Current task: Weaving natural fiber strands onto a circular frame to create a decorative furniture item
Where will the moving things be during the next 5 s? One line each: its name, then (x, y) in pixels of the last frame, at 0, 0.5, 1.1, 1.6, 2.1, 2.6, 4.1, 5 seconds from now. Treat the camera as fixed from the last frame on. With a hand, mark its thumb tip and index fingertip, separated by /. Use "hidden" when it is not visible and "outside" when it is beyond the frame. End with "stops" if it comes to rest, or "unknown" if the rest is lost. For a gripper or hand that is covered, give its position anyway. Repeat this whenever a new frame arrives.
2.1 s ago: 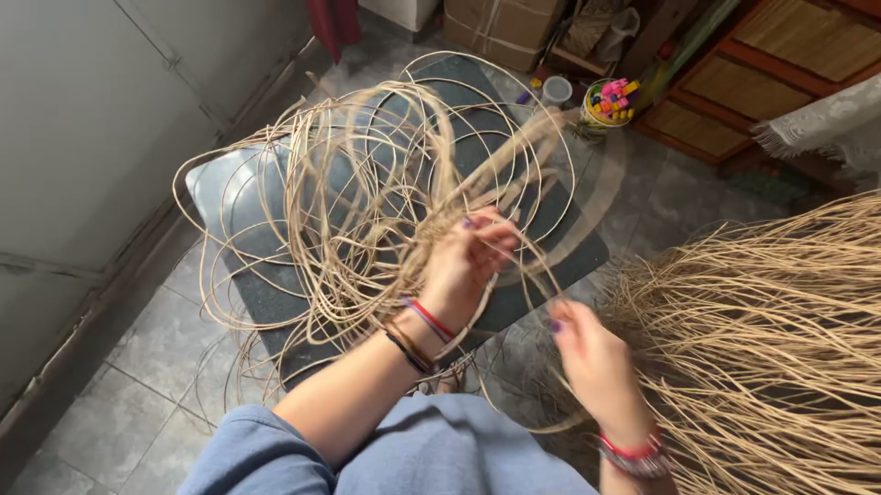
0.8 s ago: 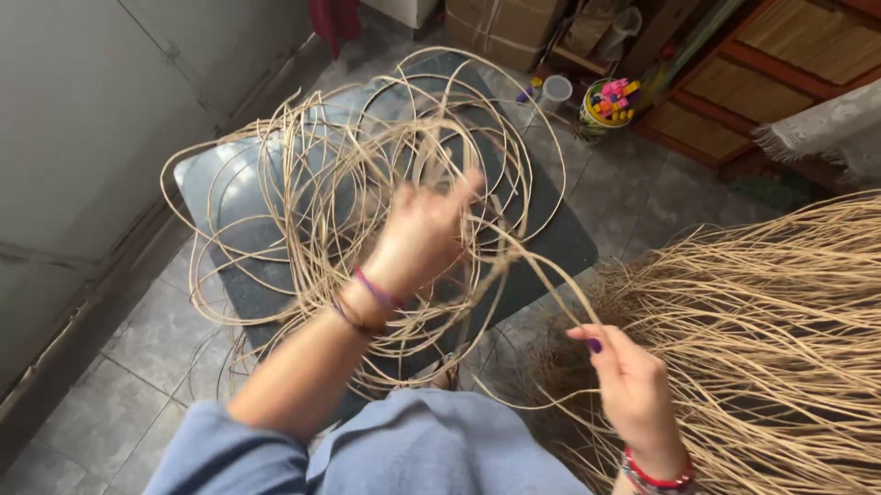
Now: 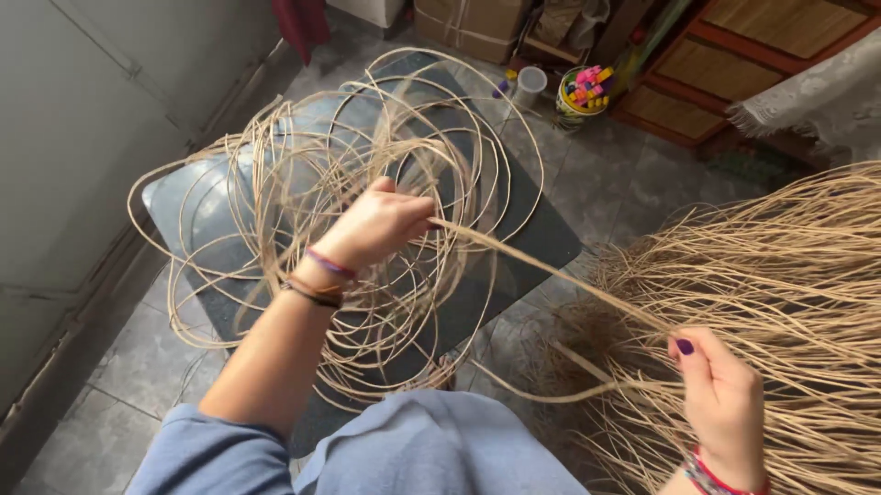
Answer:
tan fiber strand: (551, 271) (528, 285) (579, 292) (582, 402) outside outside outside outside
left hand: (433, 221)/(420, 229) (501, 259)/(496, 257) (470, 278)/(468, 275) (498, 414)/(494, 410) outside outside outside outside
right hand: (689, 344)/(668, 351) (564, 312)/(547, 307) (626, 368)/(598, 368) (581, 446)/(559, 432) outside outside outside outside

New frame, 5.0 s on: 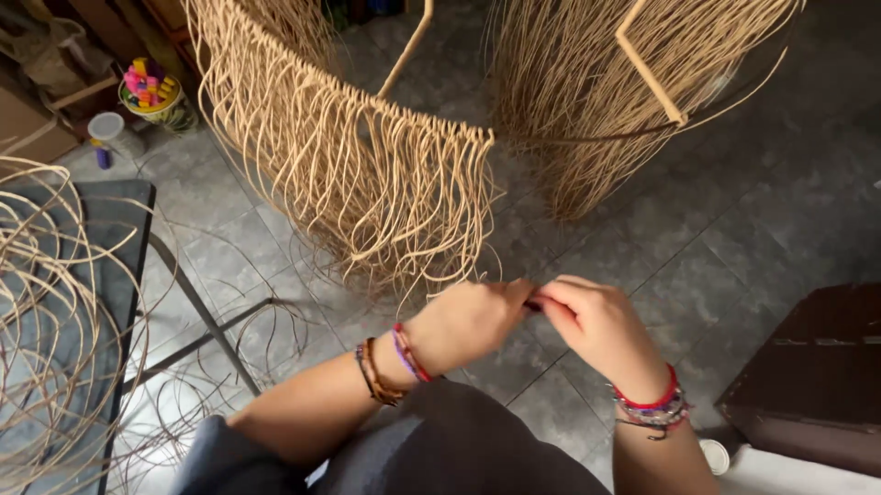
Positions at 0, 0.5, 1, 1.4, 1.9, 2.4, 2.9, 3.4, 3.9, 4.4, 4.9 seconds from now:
tan fiber strand: (531, 298) (534, 255) (542, 212) (551, 217) (577, 195) (548, 155) (546, 192) (550, 172) (577, 167) (564, 161) (550, 183)
left hand: (523, 313)/(523, 294) (529, 272)/(536, 216) (506, 216)/(508, 222) (515, 222)/(523, 221) (538, 221)/(525, 185) (543, 174)/(528, 141) (591, 207)/(587, 195) (614, 186)/(607, 144) (586, 152)/(592, 122) (608, 177)/(598, 180) (562, 205)/(560, 213)
right hand: (541, 301)/(533, 302) (536, 257)/(541, 262) (585, 213)/(584, 219) (596, 214)/(589, 222) (648, 162)/(625, 164) (569, 140)/(560, 133) (607, 227)/(560, 198) (600, 191)/(591, 189) (616, 177)/(600, 174) (603, 192)/(588, 185) (576, 180)/(569, 178)

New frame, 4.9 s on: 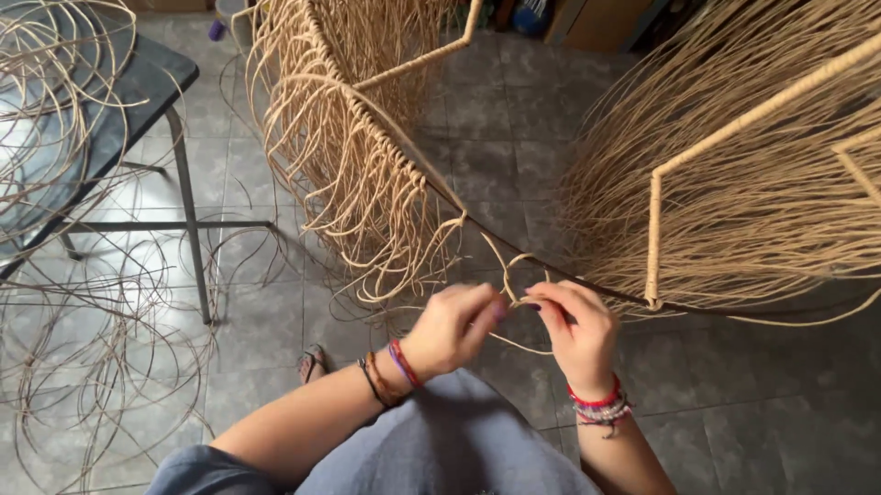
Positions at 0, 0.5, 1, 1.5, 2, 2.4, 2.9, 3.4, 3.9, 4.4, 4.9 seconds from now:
tan fiber strand: (507, 282) (507, 284) (507, 285) (506, 276) (495, 281) (485, 269) (460, 275) (421, 246) (386, 201) (395, 209) (400, 220)
left hand: (501, 312)/(498, 318) (483, 378)/(476, 382) (505, 332)/(488, 354) (526, 303)/(496, 340) (471, 354)/(454, 357) (489, 291)/(486, 327) (418, 350)/(399, 363) (400, 268)/(410, 229) (356, 102)/(390, 148) (403, 58)/(395, 103) (354, 62)/(402, 109)
right hand: (536, 294)/(530, 288) (525, 290)/(515, 283) (521, 285)/(507, 279) (520, 282)/(510, 277) (510, 278)/(500, 275) (497, 273)/(485, 268) (477, 266)/(467, 262) (445, 241)/(434, 236) (413, 241)/(419, 222) (397, 270)/(381, 270) (414, 297)/(402, 292)

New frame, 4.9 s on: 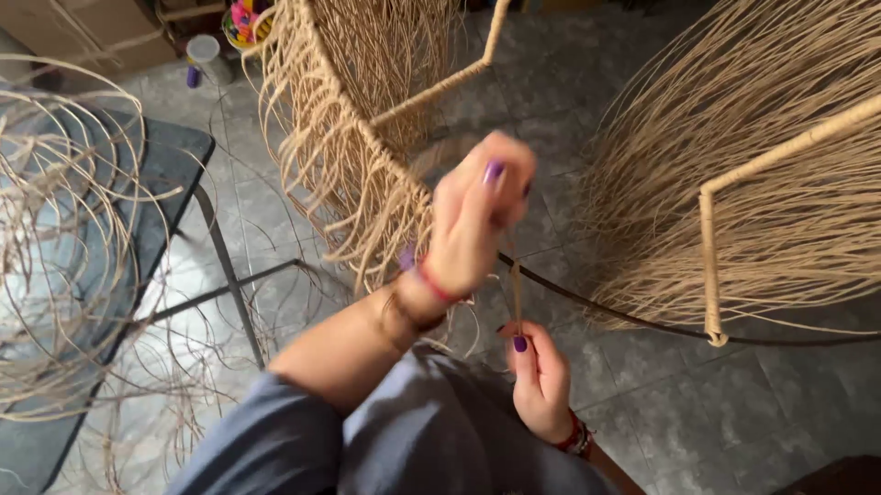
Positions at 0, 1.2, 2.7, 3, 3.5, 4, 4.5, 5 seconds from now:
tan fiber strand: (515, 282) (503, 247) (531, 246) (518, 236) (481, 224) (470, 270) hidden hidden
left hand: (491, 167)/(528, 191) (451, 314)/(489, 305) (535, 252)/(537, 275) (538, 250)/(547, 263) (484, 211)/(501, 223) (447, 294)/(452, 317) (220, 310)/(232, 294) outside
right hand: (521, 340)/(504, 334) (540, 257)/(520, 235) (557, 252)/(545, 234) (558, 247)/(545, 217) (561, 250)/(564, 211) (570, 255)/(561, 234) (295, 371)/(264, 345) (52, 376)/(0, 351)

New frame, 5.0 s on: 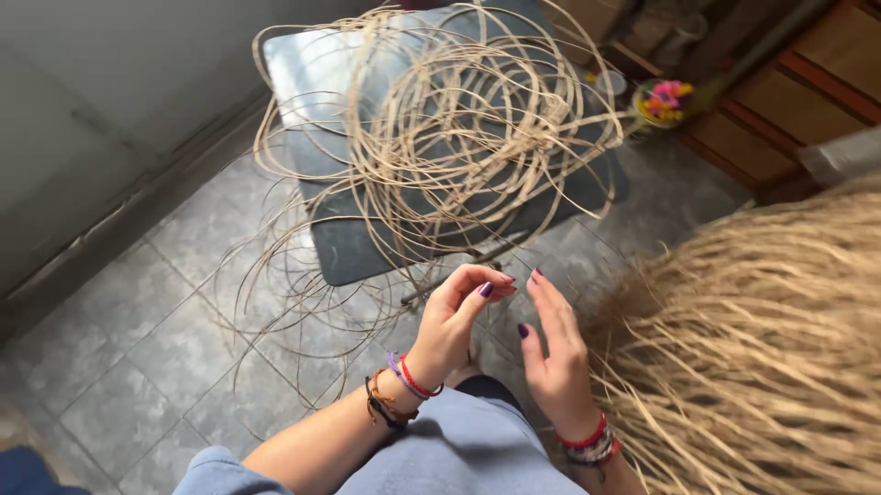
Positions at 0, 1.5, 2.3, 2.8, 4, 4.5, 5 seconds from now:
tan fiber strand: hidden (545, 118) (562, 163) (548, 164) (542, 145) (530, 132) (539, 151)
left hand: (489, 287)/(503, 283) (538, 172)/(531, 196) (549, 134)/(567, 137) (525, 125)/(544, 143) (502, 68)/(506, 80) (504, 57)/(525, 76) (480, 57)/(493, 77)
right hand: (529, 326)/(530, 284) (532, 168)/(545, 145) (588, 194)/(568, 190) (576, 196)/(561, 184) (571, 177)/(555, 164) (565, 185)/(555, 161) (572, 197)/(554, 188)

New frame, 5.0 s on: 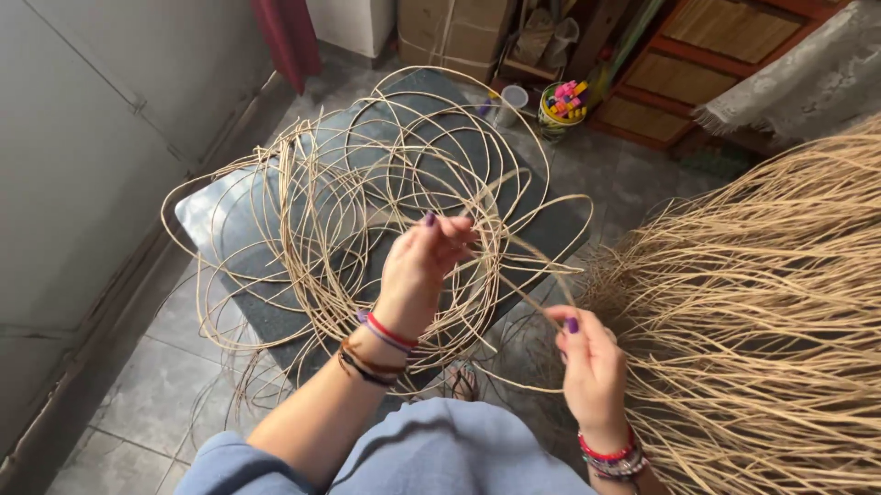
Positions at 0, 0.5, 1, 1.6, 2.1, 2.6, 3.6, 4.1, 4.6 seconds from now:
tan fiber strand: (526, 293) (569, 354) (650, 471) outside outside outside outside outside outside
left hand: (433, 218)/(454, 234) (522, 279)/(535, 294) (669, 476)/(695, 488) outside outside outside outside outside outside
right hand: (572, 326)/(549, 316) (618, 398)/(596, 414) outside/(619, 492) outside outside outside outside outside outside

